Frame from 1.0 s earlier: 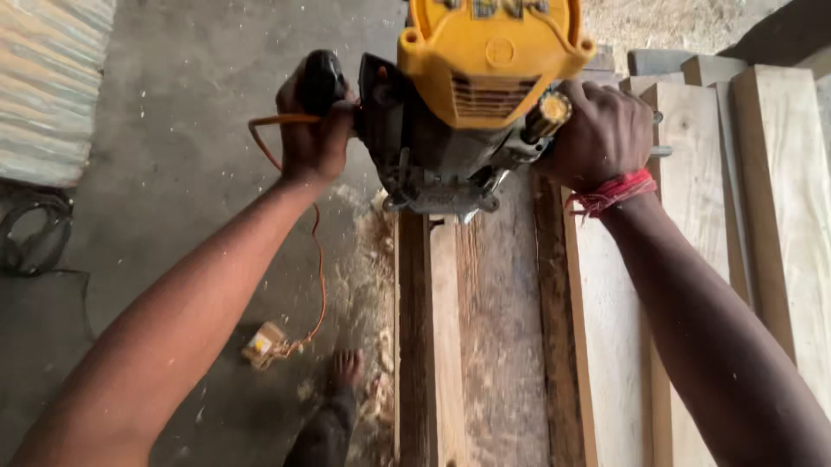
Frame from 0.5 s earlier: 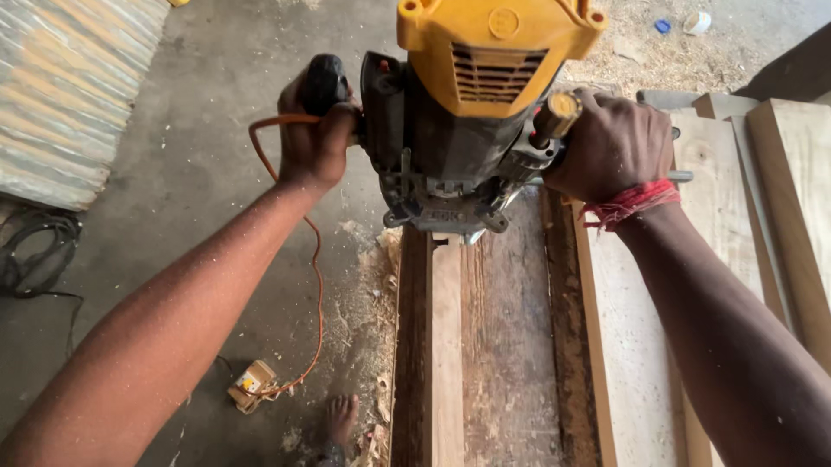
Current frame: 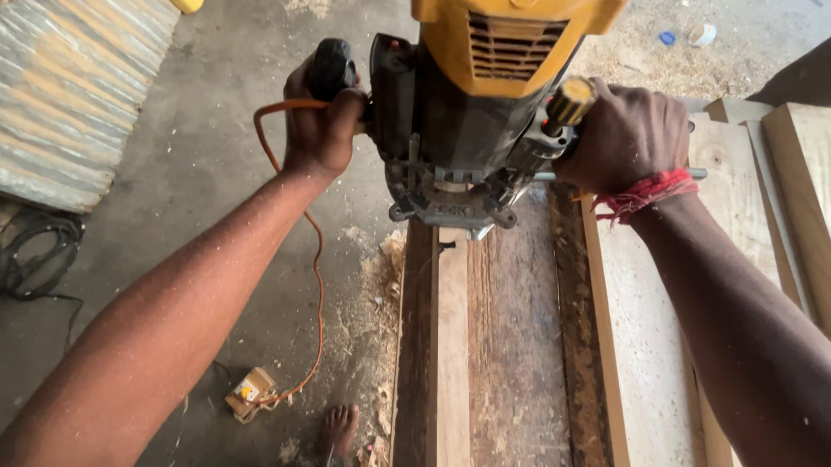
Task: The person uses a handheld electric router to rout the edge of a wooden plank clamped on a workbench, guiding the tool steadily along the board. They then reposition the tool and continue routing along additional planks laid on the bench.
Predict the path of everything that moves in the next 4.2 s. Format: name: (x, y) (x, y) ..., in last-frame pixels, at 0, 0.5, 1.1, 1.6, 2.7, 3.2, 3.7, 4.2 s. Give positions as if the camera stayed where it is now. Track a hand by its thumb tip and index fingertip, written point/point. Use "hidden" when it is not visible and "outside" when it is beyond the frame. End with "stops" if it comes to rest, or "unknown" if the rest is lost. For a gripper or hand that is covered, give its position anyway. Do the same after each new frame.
yellow and black electric router: (473, 110) (474, 102) (483, 84) (486, 84) (492, 76) stops
left hand: (354, 96)/(351, 90) (356, 87)/(352, 86) (361, 78)/(350, 81) (367, 76)/(353, 79) (376, 70)/(358, 76) stops
right hand: (549, 143)/(591, 100) (565, 129)/(591, 98) (566, 132)/(586, 103) (561, 133)/(582, 103) (573, 132)/(585, 105) stops

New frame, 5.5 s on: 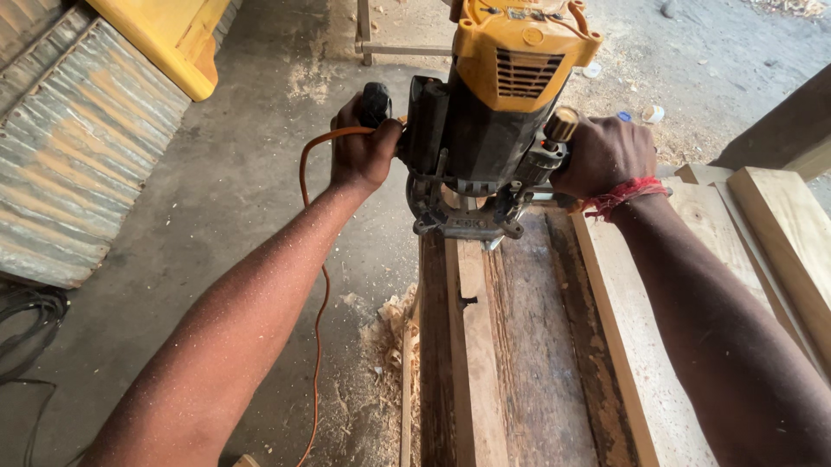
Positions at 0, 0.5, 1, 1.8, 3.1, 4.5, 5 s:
yellow and black electric router: (488, 123) (489, 124) (489, 129) (484, 166) (479, 174) outside hidden
left hand: (393, 121)/(378, 127) (394, 121)/(378, 127) (395, 124)/(378, 130) (407, 151)/(387, 144) (405, 155)/(392, 150) outside outside
right hand: (555, 165)/(571, 151) (554, 166)/(569, 147) (558, 168)/(569, 143) (558, 195)/(563, 155) (554, 180)/(551, 143) outside unknown

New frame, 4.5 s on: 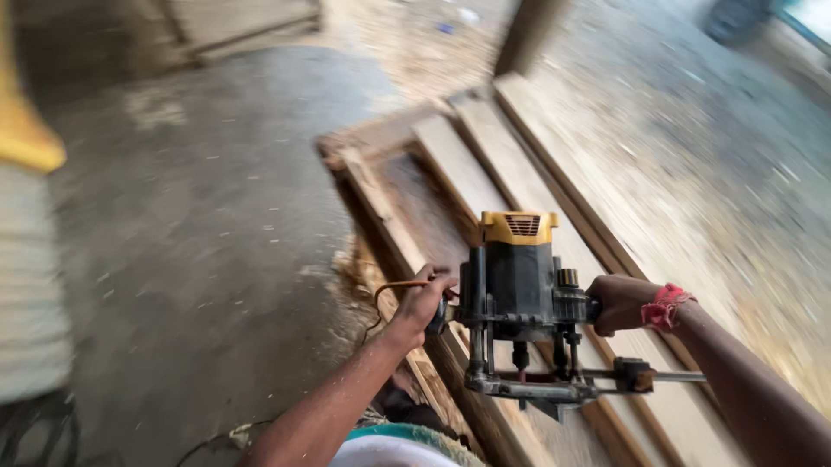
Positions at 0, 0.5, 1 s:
yellow and black electric router: (519, 301) outside outside
left hand: (448, 275)/(450, 274) outside outside
right hand: (600, 324)/(603, 321) outside outside

